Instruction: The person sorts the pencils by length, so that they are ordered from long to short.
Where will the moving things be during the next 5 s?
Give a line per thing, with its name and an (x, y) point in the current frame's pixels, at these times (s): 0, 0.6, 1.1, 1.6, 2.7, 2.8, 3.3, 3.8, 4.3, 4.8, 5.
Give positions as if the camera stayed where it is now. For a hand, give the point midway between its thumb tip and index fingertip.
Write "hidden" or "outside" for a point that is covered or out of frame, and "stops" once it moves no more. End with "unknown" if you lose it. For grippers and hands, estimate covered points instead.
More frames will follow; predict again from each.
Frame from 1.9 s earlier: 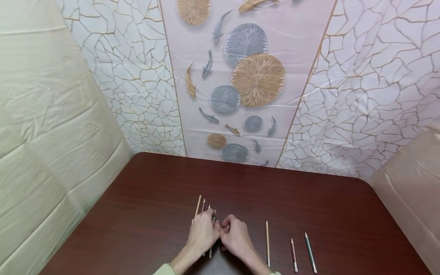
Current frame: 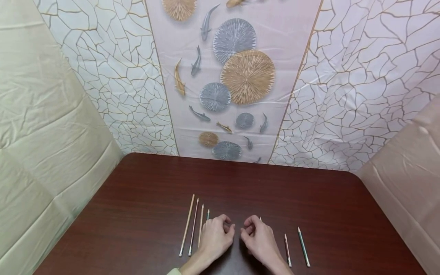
left hand: (237, 223) (240, 224) (245, 225) (248, 228) (253, 229) (254, 230) (258, 230) (261, 230) (265, 231) stops
right hand: (246, 227) (257, 229) (266, 230) (277, 230) (303, 231) (306, 231) (311, 233) (313, 235) (311, 237) stops

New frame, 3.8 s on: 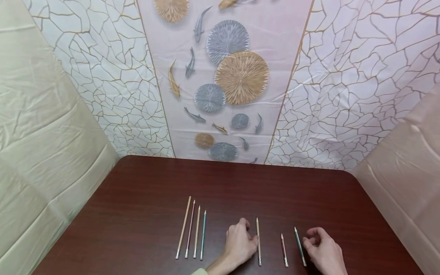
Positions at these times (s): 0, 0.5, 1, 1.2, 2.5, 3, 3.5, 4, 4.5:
shorter yellow pencil: (258, 241) (258, 241) (258, 241) (258, 241) (260, 240) (259, 239) (256, 237) (252, 237) (247, 236)
short green pencil: (300, 247) (300, 247) (300, 247) (300, 247) (302, 245) (302, 245) (302, 244) (298, 241) (291, 239)
right hand: (309, 235) (307, 237) (306, 237) (305, 237) (301, 239) (302, 240) (304, 239) (303, 236) (296, 234)

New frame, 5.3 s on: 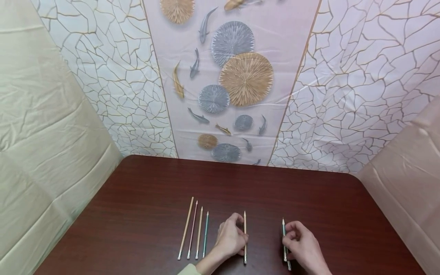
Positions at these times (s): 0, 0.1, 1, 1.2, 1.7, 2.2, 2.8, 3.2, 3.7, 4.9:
shorter yellow pencil: (245, 238) (244, 238) (238, 238) (235, 238) (229, 235) (223, 233) (218, 235) (216, 235) (214, 236) (213, 238)
short green pencil: (285, 240) (284, 240) (274, 238) (271, 238) (267, 237) (263, 237) (260, 237) (258, 237) (256, 238) (243, 241)
left hand: (249, 229) (249, 229) (243, 229) (241, 228) (234, 226) (228, 225) (223, 226) (221, 227) (219, 230) (216, 234)
right hand: (289, 235) (288, 235) (279, 233) (276, 232) (271, 232) (268, 232) (265, 234) (263, 233) (260, 233) (247, 235)

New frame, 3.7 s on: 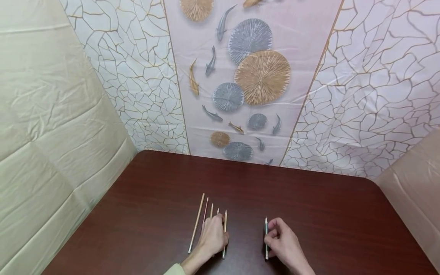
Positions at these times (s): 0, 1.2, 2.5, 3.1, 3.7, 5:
short green pencil: (267, 238) (254, 240) (236, 239) (232, 240) stops
right hand: (271, 233) (258, 235) (241, 234) (235, 233) (234, 232) (238, 234)

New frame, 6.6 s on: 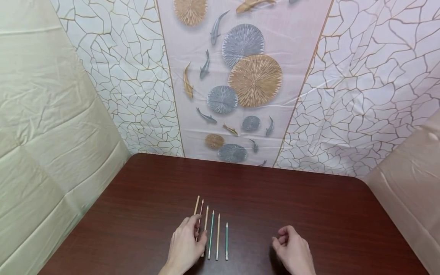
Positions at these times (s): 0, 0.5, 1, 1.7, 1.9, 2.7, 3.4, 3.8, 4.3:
short red pencil: (292, 254) (292, 254) (292, 254) (292, 254) (292, 253) (290, 253) (278, 251) (270, 250) (261, 248)
left hand: (208, 222) (198, 224) (192, 226) (188, 227) stops
right hand: (280, 234) (298, 239) (297, 244) (293, 245) (293, 247) (292, 248) (282, 247) (274, 245) (266, 243)

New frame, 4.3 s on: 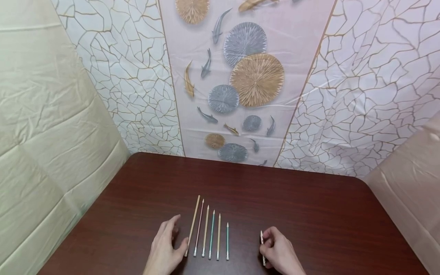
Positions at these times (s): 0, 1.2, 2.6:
short red pencil: (263, 248) (241, 244) (236, 243)
right hand: (267, 243) (245, 239) (240, 238)

